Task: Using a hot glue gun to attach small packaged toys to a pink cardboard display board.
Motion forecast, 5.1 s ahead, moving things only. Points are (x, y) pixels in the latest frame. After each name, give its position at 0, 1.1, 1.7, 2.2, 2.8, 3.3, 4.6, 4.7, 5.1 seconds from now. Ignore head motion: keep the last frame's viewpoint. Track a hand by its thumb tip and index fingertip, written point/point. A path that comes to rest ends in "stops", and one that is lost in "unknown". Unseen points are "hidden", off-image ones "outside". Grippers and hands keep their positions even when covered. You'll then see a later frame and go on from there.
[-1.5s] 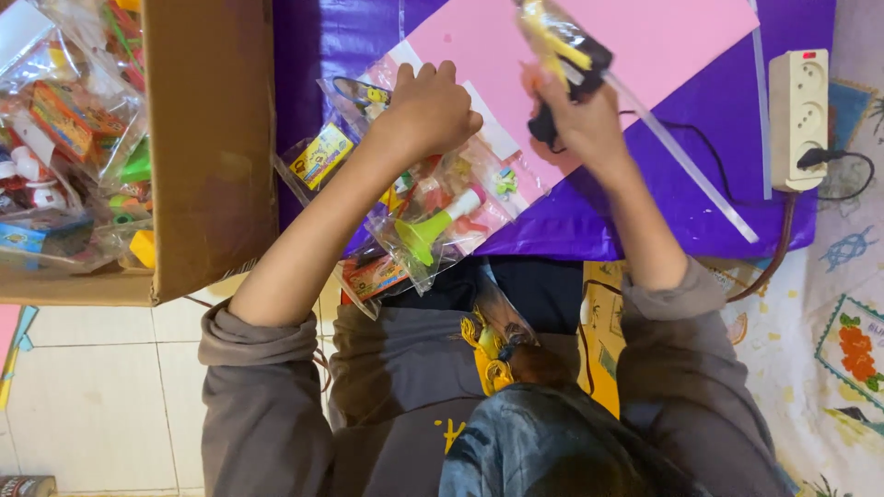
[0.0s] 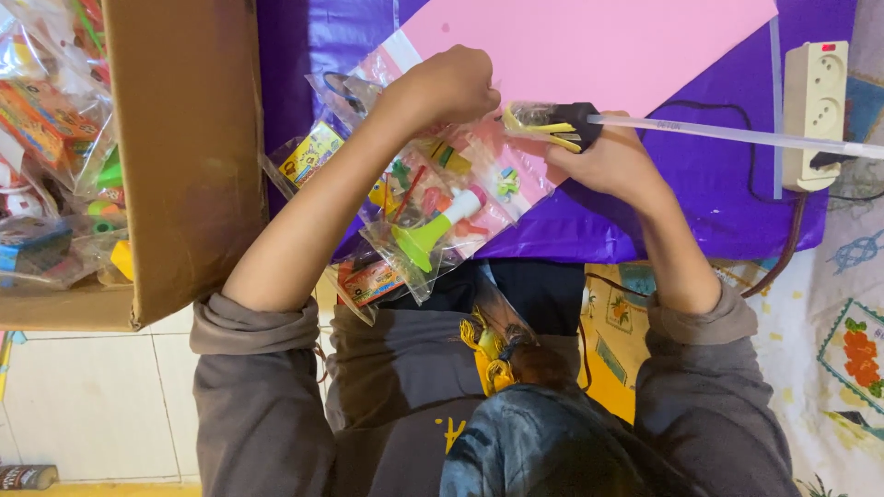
hot glue gun: (555, 124) (556, 129) (557, 131) (550, 146) (603, 134) (582, 65) (488, 66) (489, 66) (565, 53)
clear toy packet with red box: (445, 135) (449, 142) (448, 145) (448, 146) (443, 162) (421, 138) (434, 143) (435, 143) (444, 143)
left hand: (481, 96)/(468, 89) (490, 99)/(469, 107) (489, 100)/(469, 107) (490, 101)/(471, 107) (494, 112)/(474, 126) (468, 151)/(469, 159) (473, 169)/(477, 159) (472, 169)/(476, 161) (479, 164)/(477, 157)
right hand: (556, 150)/(563, 140) (559, 154)/(577, 155) (559, 164)/(563, 174) (528, 164)/(567, 174) (586, 158)/(584, 160) (554, 78)/(561, 121) (478, 91)/(514, 117) (479, 93)/(512, 117) (537, 69)/(532, 57)

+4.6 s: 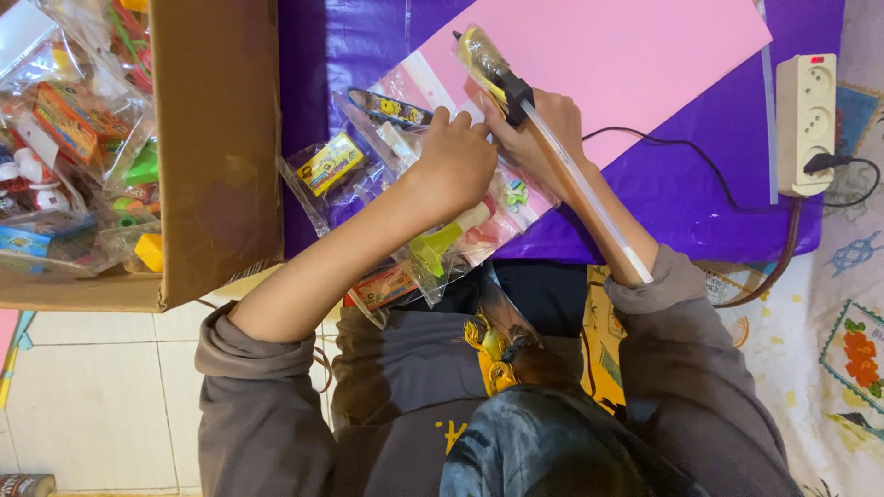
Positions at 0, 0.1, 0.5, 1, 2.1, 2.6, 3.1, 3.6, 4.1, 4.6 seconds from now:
hot glue gun: (495, 76) (496, 76) (567, 64) (597, 124) (586, 160) (568, 161) (567, 159) (569, 159) (571, 162) (570, 169)
clear toy packet with red box: (442, 149) (443, 149) (451, 149) (446, 150) (426, 136) stops
left hand: (479, 173)/(482, 165) (478, 174)/(482, 167) (485, 169)/(482, 163) (499, 182)/(491, 159) (488, 135)/(494, 140) (499, 130)/(494, 136) (500, 129)/(496, 134) (504, 127)/(497, 136) (506, 132)/(498, 139) (508, 138)/(497, 144)
right hand: (484, 99)/(519, 124) (485, 101)/(517, 124) (541, 78)/(536, 68) (579, 141)/(567, 112) (565, 170)/(569, 174) (553, 169)/(573, 173) (551, 166)/(572, 174) (554, 169)/(571, 173) (558, 173)/(571, 174) (548, 183)/(575, 186)

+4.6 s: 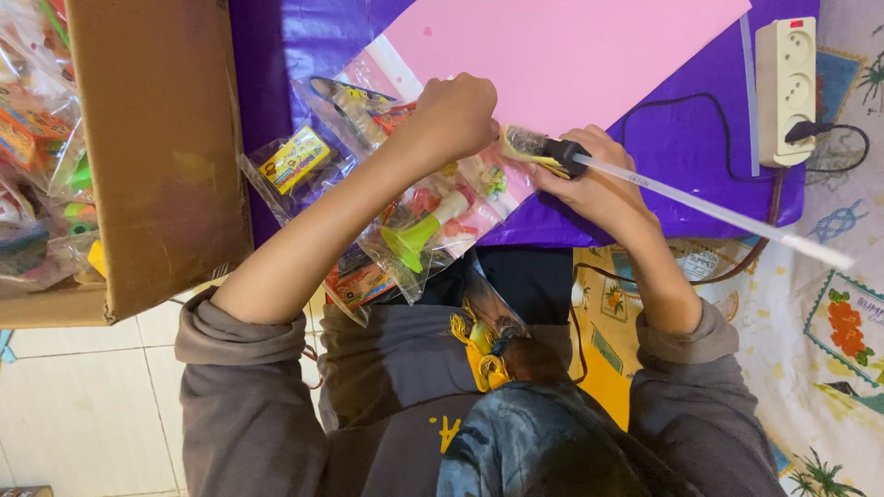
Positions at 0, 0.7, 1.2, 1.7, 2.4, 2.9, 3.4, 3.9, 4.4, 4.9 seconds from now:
hot glue gun: (547, 150) (563, 140) (547, 87) (473, 72) (519, 78) (593, 132) (573, 153) (558, 150) (552, 149) (553, 156)
clear toy packet with red box: (398, 124) (405, 130) (417, 142) (428, 151) (426, 146) (420, 134) (416, 118) (406, 117) stops
left hand: (483, 121)/(471, 127) (462, 161)/(472, 172) (489, 180)/(484, 165) (490, 194)/(486, 165) (490, 180)/(483, 149) (493, 165)/(484, 147) (462, 149)/(479, 149) (459, 137)/(471, 152) (458, 140)/(472, 153) (457, 144)/(474, 157)
right hand: (525, 166)/(553, 168) (546, 156)/(579, 183) (529, 107)/(522, 105) (465, 99)/(479, 90) (502, 97)/(490, 75) (569, 166)/(577, 152) (559, 172)/(565, 173) (552, 171)/(562, 161) (548, 169)/(562, 159) (549, 177)/(572, 175)

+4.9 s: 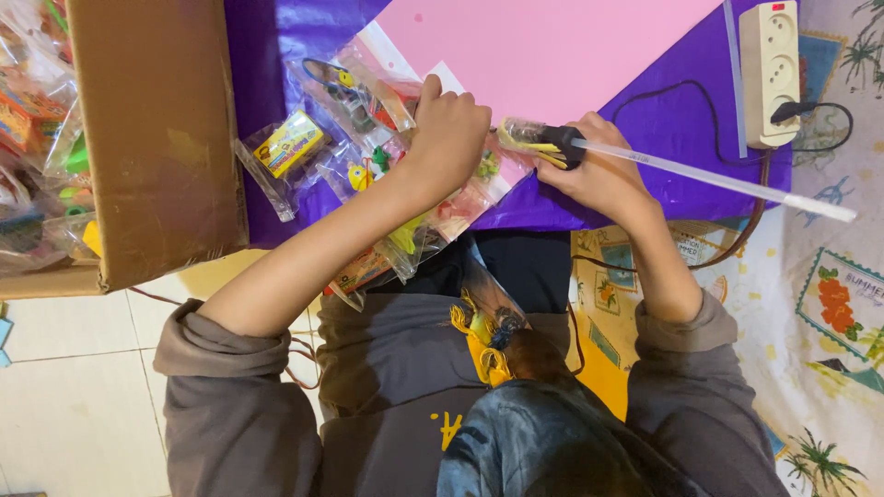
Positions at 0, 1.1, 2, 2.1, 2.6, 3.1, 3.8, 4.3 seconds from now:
hot glue gun: (543, 142) (524, 69) (476, 83) (489, 85) (578, 90) (563, 106) stops
clear toy packet with red box: (398, 110) (420, 133) (425, 138) (426, 138) (420, 126) (422, 130) stops
left hand: (448, 133)/(466, 145) (485, 164)/(479, 139) (490, 184)/(485, 148) (493, 177)/(487, 140) (483, 164)/(483, 135) (486, 163)/(478, 133) (495, 187)/(486, 152) (493, 199)/(475, 151)
right hand: (540, 162)/(562, 160) (511, 86)/(509, 91) (471, 107)/(483, 91) (481, 104)/(484, 96) (585, 115)/(589, 81) (606, 115)/(582, 84) (518, 164)/(496, 145) (508, 161)/(488, 140)

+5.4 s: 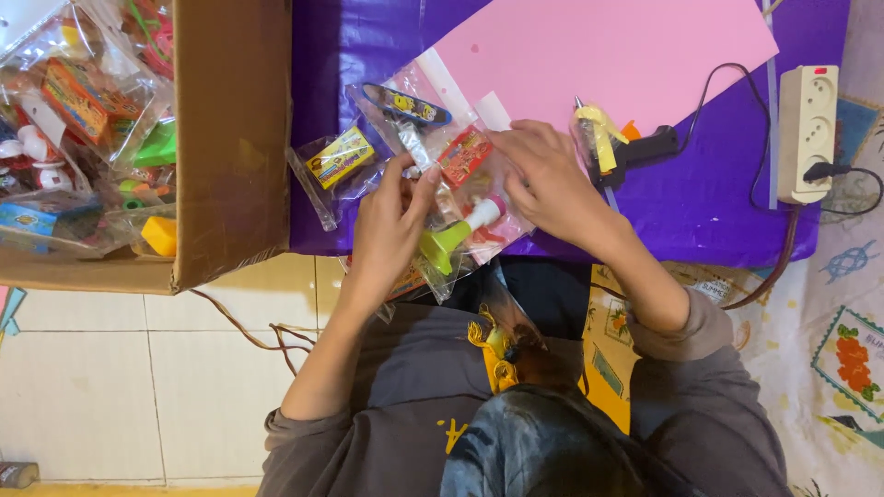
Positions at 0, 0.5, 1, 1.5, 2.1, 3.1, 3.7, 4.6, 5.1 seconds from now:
clear toy packet with red box: (464, 157) (460, 155) (464, 154) (462, 154) (510, 117) (442, 167) (446, 164) stops
cardboard box of packaged toys: (138, 138) (138, 138) (138, 138) (138, 138) (138, 138) (138, 138) (138, 138) (138, 138) (137, 115)
left hand: (435, 172)/(421, 161) (438, 175)/(413, 155) (429, 178)/(401, 148) (370, 173)/(378, 156) (397, 188)/(409, 158) (417, 194)/(410, 161) (383, 202)/(390, 174) (180, 244)/(175, 220) (231, 241)/(234, 241)
right hand: (513, 174)/(485, 143) (509, 181)/(494, 130) (509, 173)/(487, 142) (506, 156)/(471, 117) (525, 148)/(503, 92) (459, 206)/(424, 161) (477, 191)/(440, 160) (443, 145)/(402, 135) (257, 50)/(212, 71)

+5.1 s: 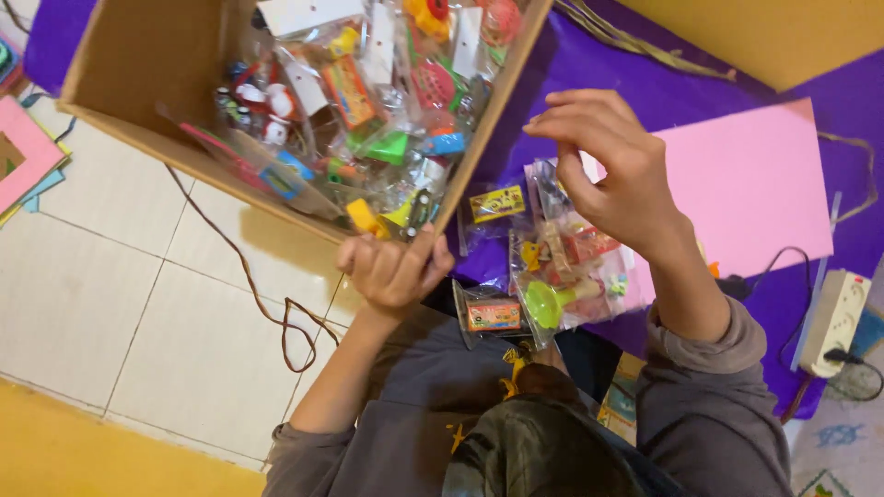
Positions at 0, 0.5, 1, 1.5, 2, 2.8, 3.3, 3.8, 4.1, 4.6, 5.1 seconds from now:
cardboard box of packaged toys: (318, 90) (343, 88) (347, 100) (365, 103) (373, 98) (369, 97) (330, 108) (293, 117) (305, 107) stops
clear packet with orange, green and pink toy: (345, 171) (345, 171) (345, 171) (345, 171) (345, 171) (345, 160) (373, 106) (517, 194) (610, 252) (639, 248) (663, 222)
left hand: (438, 240)/(428, 239) (436, 244)/(436, 238) (440, 254)/(435, 248) (449, 255)/(438, 247) (448, 255)/(438, 245) (444, 251)/(437, 245) (437, 245)/(434, 244) (432, 247)/(431, 233) (581, 269)/(543, 193) (646, 236)/(632, 218) (672, 181)/(680, 153)
right hand: (566, 135)/(533, 136) (482, 90)/(449, 76) (417, 174)/(398, 192) (387, 144)/(363, 159) (436, 159)/(432, 162) (372, 192)/(380, 184) (412, 127)/(392, 132) unknown

